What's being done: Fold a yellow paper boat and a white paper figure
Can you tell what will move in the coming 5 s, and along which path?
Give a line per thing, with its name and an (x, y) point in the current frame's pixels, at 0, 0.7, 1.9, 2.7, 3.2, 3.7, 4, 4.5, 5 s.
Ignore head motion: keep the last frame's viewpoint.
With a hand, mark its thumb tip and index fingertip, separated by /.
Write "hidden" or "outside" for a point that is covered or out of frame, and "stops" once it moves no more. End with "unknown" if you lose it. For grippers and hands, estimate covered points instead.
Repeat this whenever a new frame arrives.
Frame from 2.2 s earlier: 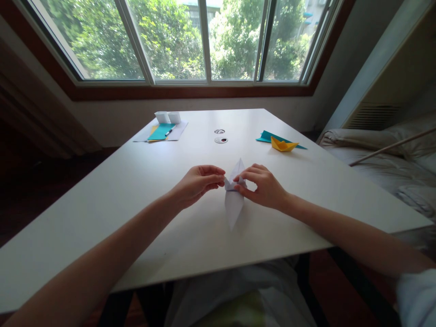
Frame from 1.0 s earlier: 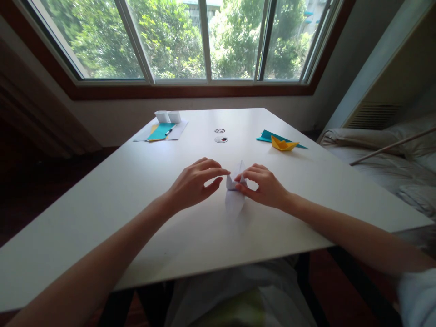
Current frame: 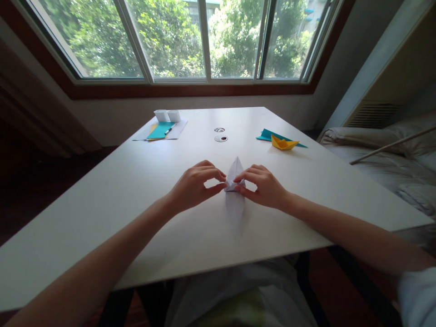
left hand: (226, 186)/(227, 184) (228, 182)/(224, 178) (230, 184)/(230, 184) (227, 180)/(229, 182) (223, 177)/(227, 178) (228, 179)/(228, 181) (227, 181)/(228, 180) stops
right hand: (238, 188)/(235, 184) (237, 187)/(235, 183) (235, 184)/(235, 183) (235, 181)/(234, 171) (244, 175)/(244, 176) (243, 176)/(243, 176) (243, 177)/(245, 177) (237, 187)/(236, 183) (238, 185)/(237, 184)

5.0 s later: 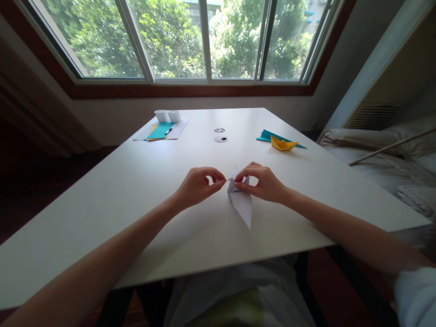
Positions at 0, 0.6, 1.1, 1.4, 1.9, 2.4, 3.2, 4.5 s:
white paper crane: (237, 190) (237, 190) (234, 189) (237, 180) (287, 147) (303, 151) stops
left hand: (224, 182)/(225, 183) (226, 181)/(226, 184) (226, 188)/(226, 183) (224, 181)/(225, 174) (220, 179)/(221, 177) (218, 178)/(218, 176) (216, 178)/(217, 178) unknown
right hand: (237, 185)/(236, 184) (237, 185)/(236, 183) (243, 185)/(241, 183) (248, 177)/(249, 177) (298, 145)/(302, 145) (308, 153)/(311, 151) (307, 150)/(308, 144) (238, 185)/(241, 166)

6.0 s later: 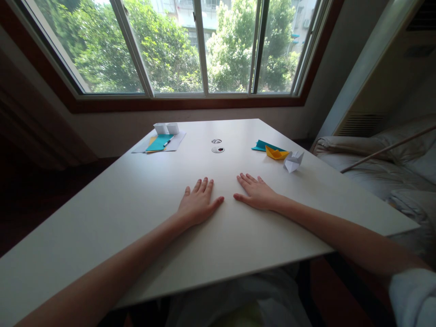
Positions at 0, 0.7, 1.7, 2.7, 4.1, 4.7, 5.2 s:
white paper crane: (293, 162) (293, 162) (293, 162) (296, 162) (226, 188) (230, 193) (232, 188)

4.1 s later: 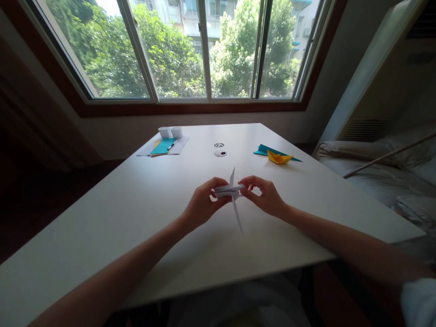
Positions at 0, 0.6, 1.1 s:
left hand: (233, 197)/(227, 188) (234, 203)/(237, 189) (234, 194)/(235, 189)

